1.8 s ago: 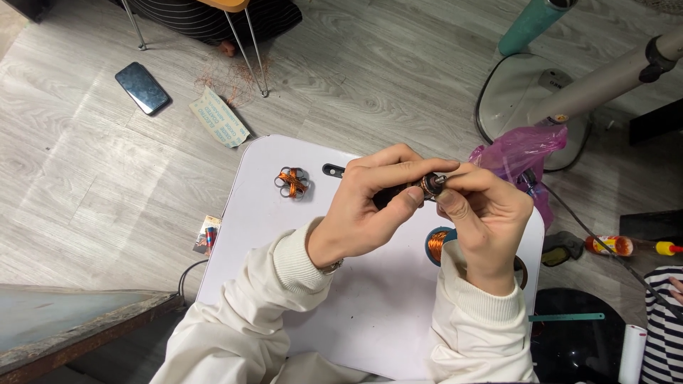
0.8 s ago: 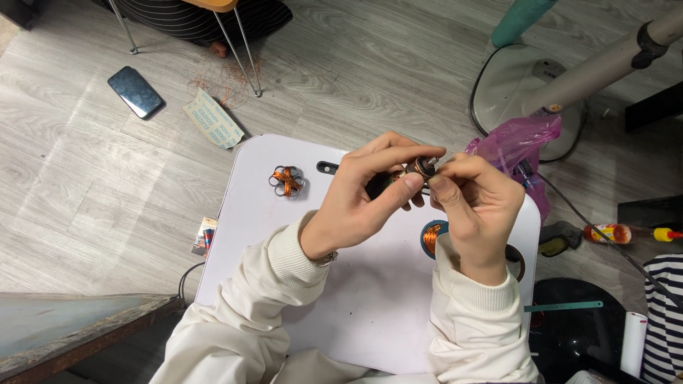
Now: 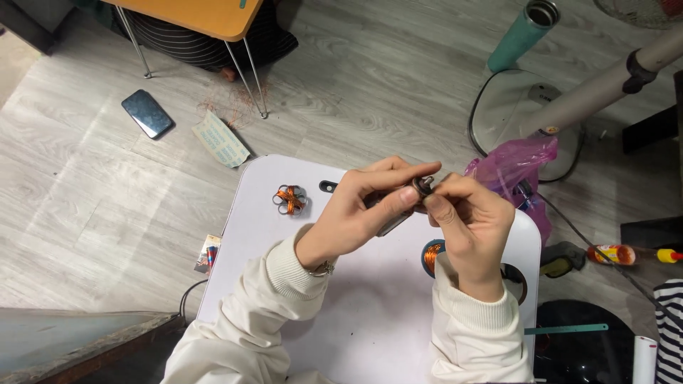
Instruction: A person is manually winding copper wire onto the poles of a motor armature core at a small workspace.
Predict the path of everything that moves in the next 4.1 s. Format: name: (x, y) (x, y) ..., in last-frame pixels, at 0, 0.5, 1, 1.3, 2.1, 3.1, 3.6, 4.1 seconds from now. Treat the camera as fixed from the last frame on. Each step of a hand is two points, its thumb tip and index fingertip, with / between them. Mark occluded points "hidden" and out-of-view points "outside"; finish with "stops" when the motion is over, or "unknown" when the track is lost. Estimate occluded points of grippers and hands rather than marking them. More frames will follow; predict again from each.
left hand: (417, 193)/(437, 165) (412, 193)/(433, 172) (413, 196)/(433, 174) (411, 194)/(431, 175) (409, 196)/(433, 178) (418, 190)/(436, 160) (408, 191)/(426, 174) (416, 190)/(434, 161)
right hand: (427, 193)/(426, 205) (427, 189)/(427, 201) (426, 191)/(427, 203) (427, 191)/(427, 205) (426, 194)/(426, 205) (433, 183)/(427, 193) (422, 184)/(420, 194) (429, 181)/(425, 190)

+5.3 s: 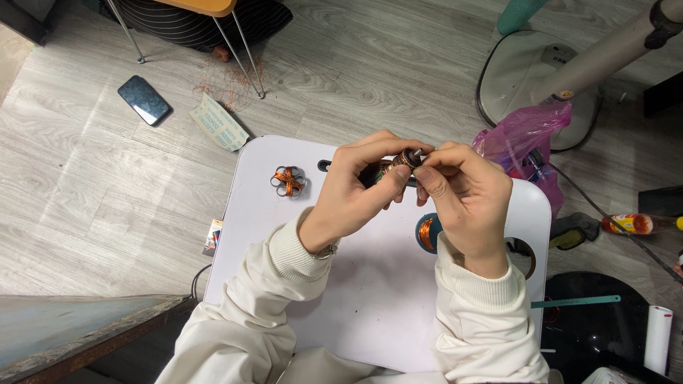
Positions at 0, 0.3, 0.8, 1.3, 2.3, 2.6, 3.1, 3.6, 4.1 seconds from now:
left hand: (405, 167)/(425, 147) (402, 169)/(425, 146) (408, 173)/(427, 144) (404, 154)/(427, 133) (406, 158)/(425, 140) (405, 157)/(426, 135) (407, 160)/(425, 146) stops

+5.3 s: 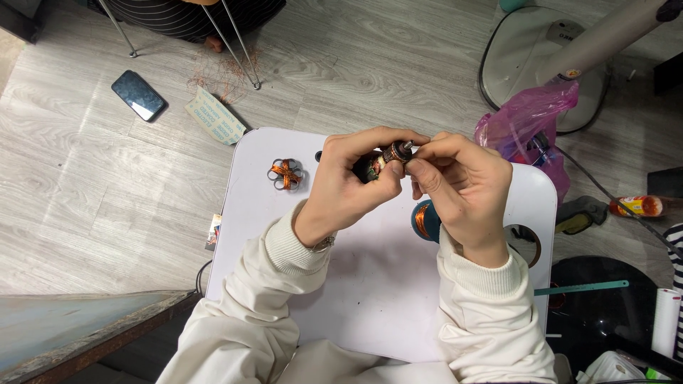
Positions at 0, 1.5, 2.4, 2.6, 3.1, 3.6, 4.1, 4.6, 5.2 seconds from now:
motor armature with metal shaft: (382, 160) (387, 158) (387, 161) (387, 160) (388, 155) (385, 158) (417, 159) (404, 167) (384, 178)
left hand: (400, 165)/(423, 141) (395, 157)/(410, 148) (398, 166)/(411, 151) (397, 167)/(410, 152) (408, 154)/(430, 137) (403, 160)/(422, 140) (426, 163)/(420, 142) (434, 161)/(420, 151) (403, 177)/(401, 169)
right hand: (411, 156)/(409, 163) (412, 155)/(412, 164) (410, 155)/(410, 165) (410, 155)/(410, 165) (417, 151)/(417, 157) (410, 153)/(410, 161) (443, 148)/(439, 150) (457, 179)/(459, 169) (373, 194)/(382, 204)

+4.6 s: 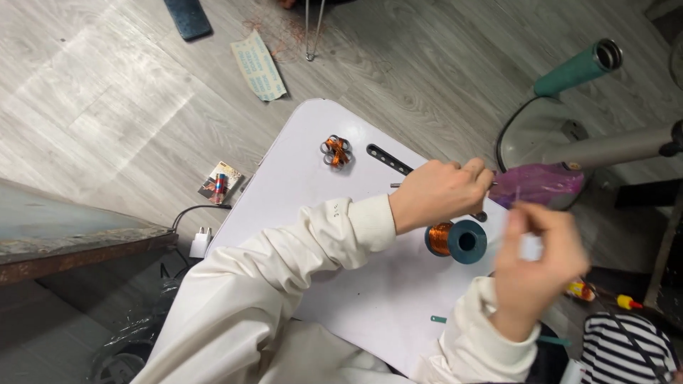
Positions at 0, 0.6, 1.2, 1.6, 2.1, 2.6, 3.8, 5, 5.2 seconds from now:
motor armature with metal shaft: (448, 186) (431, 188) (410, 192) (445, 193) (469, 172) (461, 156) (441, 174) (479, 196) (480, 195)
teal spool of copper wire: (456, 241) (456, 241) (456, 241) (456, 241) (456, 241) (469, 231) (556, 257) stops
left hand: (478, 190)/(471, 177) (428, 193)/(429, 186) (428, 197)/(422, 207) (458, 192)/(464, 199) (480, 162)/(502, 158) (474, 152)/(493, 146) (452, 179)/(475, 165) (486, 216)/(513, 198) (497, 214)/(511, 199)
right hand: (513, 213)/(519, 206) (424, 199)/(429, 212) (474, 216)/(473, 211) (472, 203)/(478, 189) (498, 180)/(495, 184) (472, 240)/(477, 233) (451, 203)/(474, 189) (492, 212)/(503, 220) (489, 209)/(499, 217)

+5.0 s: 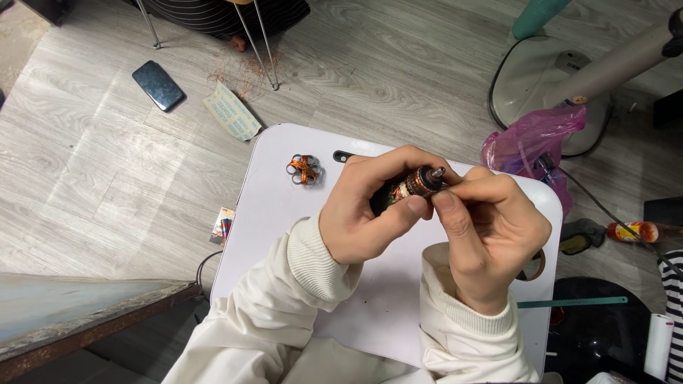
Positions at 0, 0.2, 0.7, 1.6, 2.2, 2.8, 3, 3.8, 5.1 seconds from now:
left hand: (419, 206)/(446, 178) (426, 202)/(443, 181) (428, 192)/(463, 151) (424, 193)/(452, 169) (433, 195)/(462, 161) (425, 181)/(458, 155) (431, 189)/(448, 162) (420, 205)/(444, 178) (432, 202)/(455, 163)
right hand: (438, 197)/(449, 203) (434, 195)/(445, 201) (448, 189)/(457, 192) (431, 193)/(447, 191) (440, 191)/(453, 191) (436, 182)/(451, 186) (435, 184)/(449, 189) (438, 188)/(448, 189) (445, 190)/(455, 195)

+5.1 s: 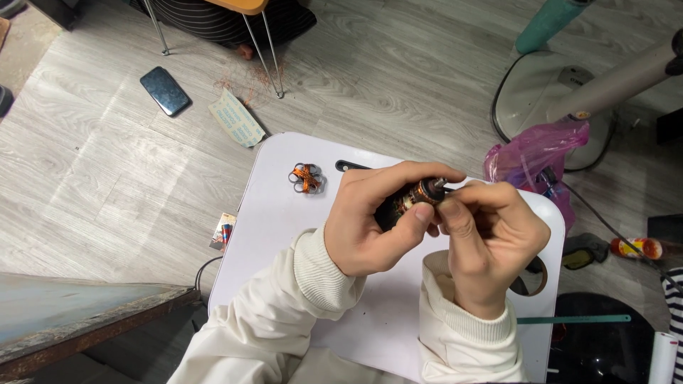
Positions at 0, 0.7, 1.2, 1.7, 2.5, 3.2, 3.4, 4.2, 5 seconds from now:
left hand: (428, 213)/(452, 176) (427, 206)/(451, 175) (430, 210)/(449, 185) (429, 215)/(447, 189) (426, 198)/(452, 175) (418, 213)/(444, 191) (424, 212)/(441, 187) (425, 187)/(457, 171) (424, 204)/(450, 188)

